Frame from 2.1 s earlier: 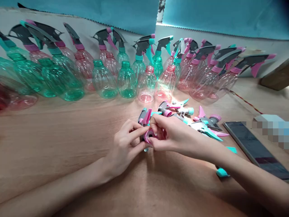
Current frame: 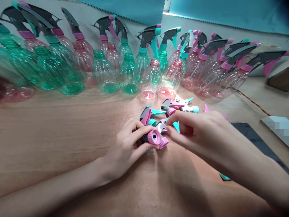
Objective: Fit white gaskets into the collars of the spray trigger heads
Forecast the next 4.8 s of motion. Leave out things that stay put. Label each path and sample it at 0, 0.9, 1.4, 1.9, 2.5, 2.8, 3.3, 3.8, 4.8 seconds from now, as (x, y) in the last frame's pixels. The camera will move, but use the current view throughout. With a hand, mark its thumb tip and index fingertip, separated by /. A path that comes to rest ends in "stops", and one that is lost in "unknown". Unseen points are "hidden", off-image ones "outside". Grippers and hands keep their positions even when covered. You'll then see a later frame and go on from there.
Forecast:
white ring gasket: (154, 137) hidden hidden hidden hidden hidden (178, 108) (153, 138) (153, 139)
left hand: (153, 142)/(157, 130) (151, 142)/(158, 132) (149, 141)/(157, 133) (149, 141)/(157, 134) (149, 141)/(156, 134) (147, 140)/(154, 134) (151, 141)/(153, 132) stops
right hand: (169, 132)/(170, 133) (159, 144)/(163, 137) (155, 144)/(162, 137) (157, 145)/(161, 142) (158, 142)/(162, 147) (160, 146)/(158, 150) (181, 107)/(196, 125) (158, 140)/(166, 151) (162, 141)/(159, 140)

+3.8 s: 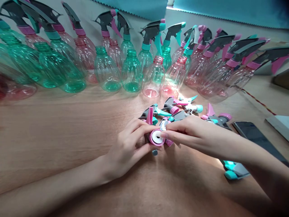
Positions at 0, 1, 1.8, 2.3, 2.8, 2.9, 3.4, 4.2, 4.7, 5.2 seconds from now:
pink and gray spray trigger head: (153, 131) (153, 131) (153, 133) (153, 134) (140, 121) (126, 115) (93, 114) stops
teal and gray spray trigger head: (153, 112) (153, 112) (153, 112) (153, 112) (153, 112) (153, 112) (153, 112) (155, 117) (148, 123) (153, 127)
pink and gray spray trigger head: (165, 130) (165, 130) (165, 130) (165, 130) (165, 130) (165, 130) (165, 130) (166, 135) (187, 141) (188, 143)
white ring gasket: (158, 137) (157, 138) (156, 141) (156, 140) (145, 127) (132, 122) (97, 120) stops
left hand: (157, 141)/(160, 131) (155, 141)/(160, 133) (154, 141)/(159, 137) (159, 144)/(161, 132) (142, 131)/(150, 115) (131, 126)/(137, 109) (95, 126)/(98, 111) (155, 124)/(159, 117) (150, 132)/(154, 120) (153, 135)/(159, 125)
right hand: (163, 139)/(171, 150) (167, 139)/(163, 138) (161, 144)/(157, 143) (164, 143)/(158, 137) (163, 132)/(158, 123) (172, 124)/(166, 117) (174, 128)/(170, 122) (170, 144)/(162, 125) (202, 144)/(178, 134) (181, 134)/(177, 132)

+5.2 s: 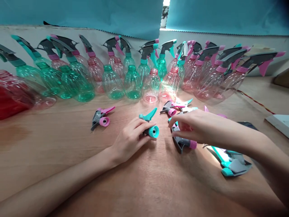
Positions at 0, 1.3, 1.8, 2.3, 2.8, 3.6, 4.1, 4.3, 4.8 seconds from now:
left hand: (151, 135)/(156, 126) (150, 137)/(156, 132) (151, 138)/(156, 132) (153, 139)/(156, 129) (153, 138)/(155, 129) (152, 136)/(155, 129) (152, 137)/(157, 129) stops
right hand: (175, 133)/(173, 132) (161, 141)/(166, 140) (160, 141)/(165, 140) (158, 138)/(161, 139) (159, 130)/(167, 138) (159, 132)/(166, 134) (158, 130)/(157, 133) (159, 128)/(159, 131) (162, 130)/(157, 132)

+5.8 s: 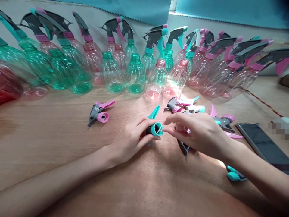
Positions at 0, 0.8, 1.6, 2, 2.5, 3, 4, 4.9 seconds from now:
teal and gray spray trigger head: (153, 125) (152, 125) (152, 125) (152, 125) (153, 126) (153, 127) (147, 128) (135, 146)
white ring gasket: (160, 129) (158, 128) (156, 129) (156, 129) (158, 130) (158, 132) (155, 133) (138, 156)
left hand: (156, 136)/(159, 127) (156, 135)/(159, 125) (155, 134)/(160, 126) (155, 135)/(161, 126) (157, 136)/(161, 127) (158, 137)/(161, 128) (155, 138)/(155, 131) (134, 164)/(145, 147)
right hand: (169, 127)/(168, 126) (169, 129)/(163, 129) (167, 133)/(158, 127) (165, 133)/(158, 129) (167, 132)/(163, 127) (164, 137)/(159, 131) (164, 138)/(158, 134) (149, 161)/(140, 155)

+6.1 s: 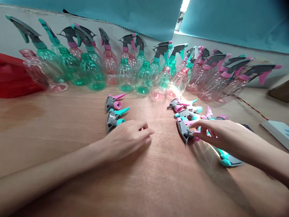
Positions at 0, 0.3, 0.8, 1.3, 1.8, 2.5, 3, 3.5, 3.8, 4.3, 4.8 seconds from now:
pink and gray spray trigger head: (185, 131) (186, 131) (169, 131) (156, 121) stops
left hand: (148, 136)/(151, 136) (173, 135)/(174, 133) (168, 137)/(170, 132) (153, 131)/(156, 128) (155, 128)/(158, 122) (156, 130)/(159, 121) (157, 129)/(160, 122) (156, 130)/(161, 123) (155, 130)/(159, 126) (155, 128)/(159, 123) (156, 130)/(160, 123)
right hand: (195, 133)/(192, 130) (194, 139)/(194, 133) (179, 148)/(171, 136) (162, 134)/(159, 129) (168, 125)/(169, 122) (166, 126)/(166, 125) (165, 126)/(167, 126) (161, 129)/(167, 126) (161, 132)/(165, 127) (162, 130)/(167, 127) (163, 127)/(166, 131)

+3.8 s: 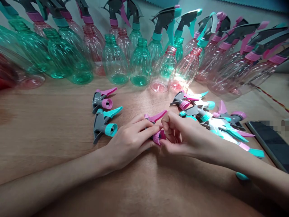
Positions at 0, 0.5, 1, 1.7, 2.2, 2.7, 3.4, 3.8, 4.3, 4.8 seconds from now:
white ring gasket: hidden hidden hidden hidden hidden hidden hidden (167, 132) (161, 136) (162, 136)
left hand: (156, 138)/(160, 132) (155, 136)/(161, 129) (157, 138)/(162, 128) (158, 139)/(161, 128) (158, 138)/(161, 128) (159, 138)/(160, 130) (161, 141)/(164, 132) (160, 138)/(162, 130) (158, 139)/(162, 132) (158, 140)/(164, 131)
right hand: (163, 143)/(169, 137) (165, 140)/(172, 138) (166, 136)/(170, 141) (167, 135)/(167, 141) (162, 136)/(166, 141) (165, 140)/(168, 139) (169, 141)/(172, 148) (166, 136)/(178, 142) (167, 138)/(174, 139) (172, 137)/(169, 136)

